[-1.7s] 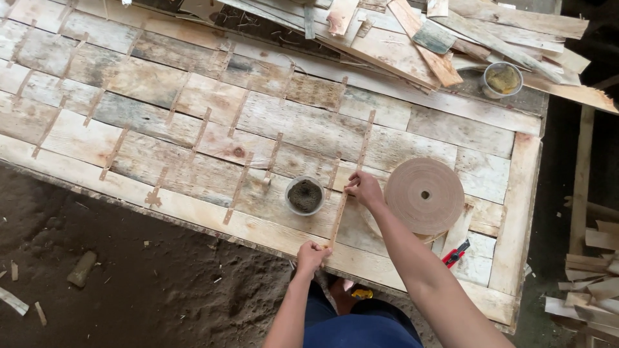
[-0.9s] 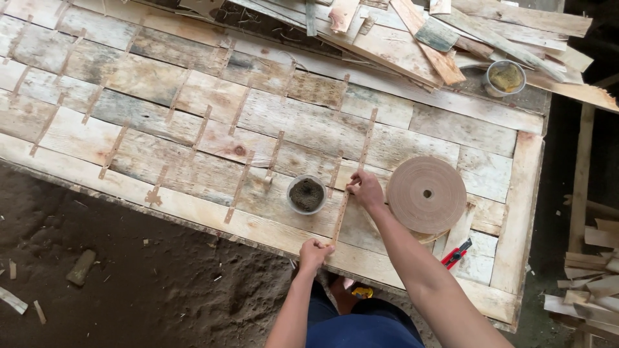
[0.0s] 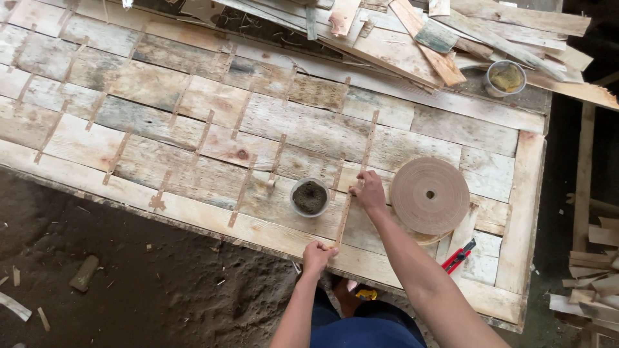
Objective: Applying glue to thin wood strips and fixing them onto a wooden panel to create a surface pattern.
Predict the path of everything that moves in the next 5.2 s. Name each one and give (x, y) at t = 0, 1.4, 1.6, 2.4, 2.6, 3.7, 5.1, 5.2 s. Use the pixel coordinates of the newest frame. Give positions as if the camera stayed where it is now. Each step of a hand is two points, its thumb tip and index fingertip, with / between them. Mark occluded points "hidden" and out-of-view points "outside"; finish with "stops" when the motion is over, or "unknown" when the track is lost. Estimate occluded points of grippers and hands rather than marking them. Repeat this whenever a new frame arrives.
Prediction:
right hand: (349, 192)/(358, 179) (351, 189)/(356, 204) (348, 190)/(353, 207) (346, 201)/(350, 216) (341, 208)/(348, 223) (341, 212)/(353, 226) (335, 227)/(349, 238) (330, 229)/(344, 240)

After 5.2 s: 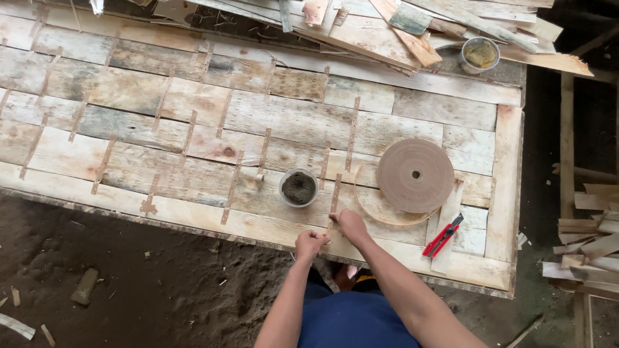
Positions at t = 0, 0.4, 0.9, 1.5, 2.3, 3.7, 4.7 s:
left hand: (328, 240)/(322, 240) (328, 241)/(322, 242) (327, 243)/(322, 242) (326, 246)/(320, 245) (320, 237)/(319, 240) (342, 263)/(330, 234) (330, 257)/(332, 231)
right hand: (321, 215)/(336, 225) (325, 218)/(339, 232) (327, 215)/(343, 225) (325, 227)/(340, 240) (326, 232)/(342, 244) (326, 211)/(334, 185) (328, 203)/(336, 180)

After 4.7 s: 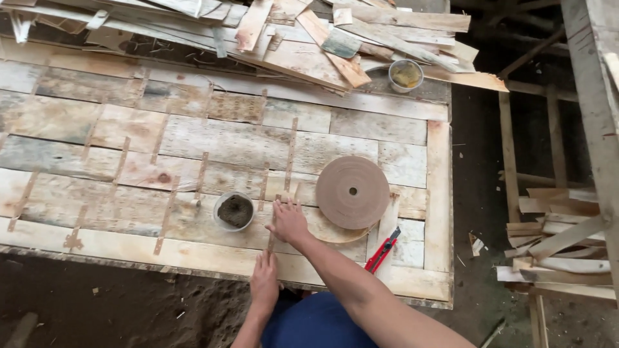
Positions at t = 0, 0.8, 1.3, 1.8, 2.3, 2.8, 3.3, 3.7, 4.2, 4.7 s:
red utility knife: (383, 250) (383, 250) (383, 250) (379, 255) (385, 249) (390, 251) (408, 249) (409, 251) (413, 251) (423, 252)
pale wood veneer strip: (386, 234) (386, 234) (386, 234) (386, 234) (386, 234) (393, 233) (406, 231) (407, 232) (411, 235) (419, 234)
right hand: (263, 225)/(273, 201) (267, 220)/(273, 200) (280, 218)/(286, 223) (387, 231)/(394, 241) (378, 249)/(400, 249) (384, 251)/(401, 252) (401, 247)/(423, 243) (400, 247)/(419, 247) (408, 251)/(424, 247) (416, 251)/(431, 248)

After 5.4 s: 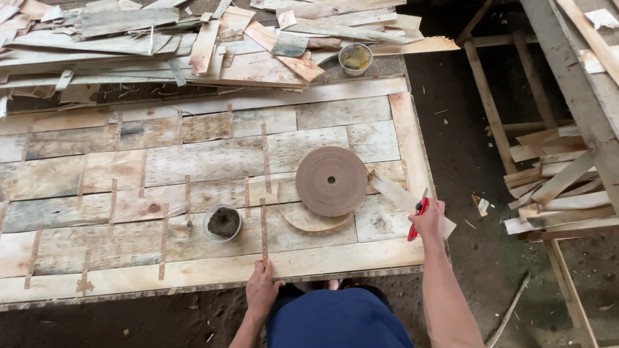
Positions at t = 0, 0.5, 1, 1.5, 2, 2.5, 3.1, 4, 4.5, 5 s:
large roll of brown paper tape: (332, 181) (332, 181) (332, 180) (331, 179) (329, 181) (330, 182) (330, 182) (330, 182) (380, 197) (391, 216)
red utility knife: (419, 216) (413, 223) (403, 231) (403, 229) (421, 218) (423, 201) (421, 208) stops
plastic cup with dark sponge: (222, 223) (222, 223) (222, 223) (222, 223) (222, 223) (222, 223) (222, 223) (224, 223) (241, 220) (261, 225)
pale wood veneer strip: (409, 203) (402, 206) (396, 211) (394, 209) (416, 195) (413, 199) stops
left hand: (284, 282)/(270, 261) (286, 282)/(270, 260) (356, 222)/(335, 189) (345, 216)/(340, 179) (342, 217)/(340, 183) (327, 219)/(330, 206) (261, 248)/(259, 258) (239, 238)/(241, 233) (250, 237)/(254, 236) (272, 241)/(273, 243)
right hand: (409, 216)/(422, 209) (403, 223)/(417, 218) (389, 233)/(410, 223) (395, 232)/(410, 220) (410, 222)/(428, 215) (416, 209)/(425, 205) (390, 194)/(393, 196) (315, 217)/(320, 185) (344, 216)/(368, 192) (353, 230)/(379, 212)

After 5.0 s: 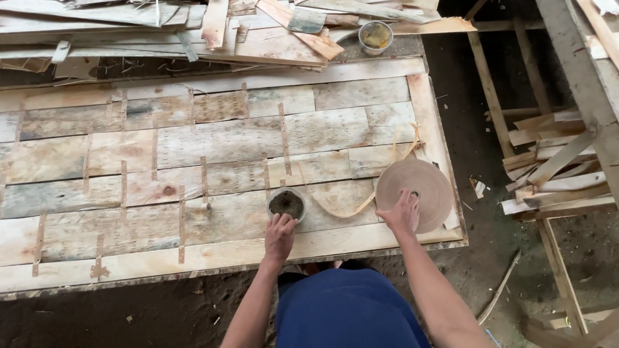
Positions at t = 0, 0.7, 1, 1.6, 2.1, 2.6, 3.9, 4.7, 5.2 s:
large roll of brown paper tape: (414, 195) (412, 208) (415, 210) (412, 212) stops
left hand: (295, 222)/(296, 224) (328, 226)/(328, 218) (344, 216)/(343, 210) (310, 161)/(310, 154) (316, 189)/(318, 187) (298, 223)/(303, 220) (286, 212)/(289, 211) (306, 209)/(306, 199) (285, 195)/(277, 181)
right hand: (377, 210)/(402, 192) (373, 223)/(397, 210) (378, 225)/(400, 212) (377, 230)/(397, 214) (364, 207)/(382, 184) (320, 218)/(317, 220) (476, 192)/(482, 196) (329, 206)/(325, 210) (334, 199)/(329, 202)

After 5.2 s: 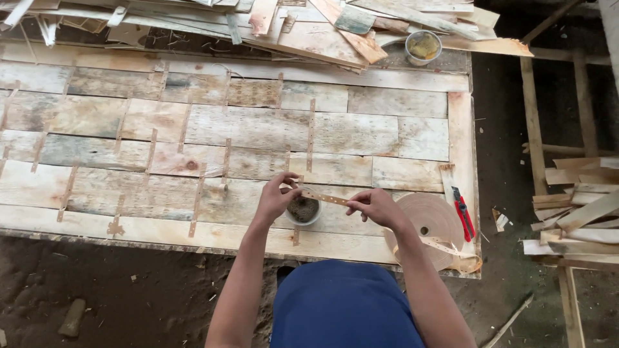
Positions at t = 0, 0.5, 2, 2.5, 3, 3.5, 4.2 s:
left hand: (302, 191)/(297, 176) (298, 187)/(292, 175) (343, 212)/(353, 197) (344, 220)/(356, 200) (348, 214)/(363, 184) (364, 208)/(375, 172) (383, 200)/(384, 159)
right hand: (350, 205)/(345, 207) (357, 201)/(352, 200) (346, 213)/(345, 211) (346, 219)/(347, 216) (351, 213)/(355, 213) (372, 206)/(369, 208) (395, 197)/(393, 200)

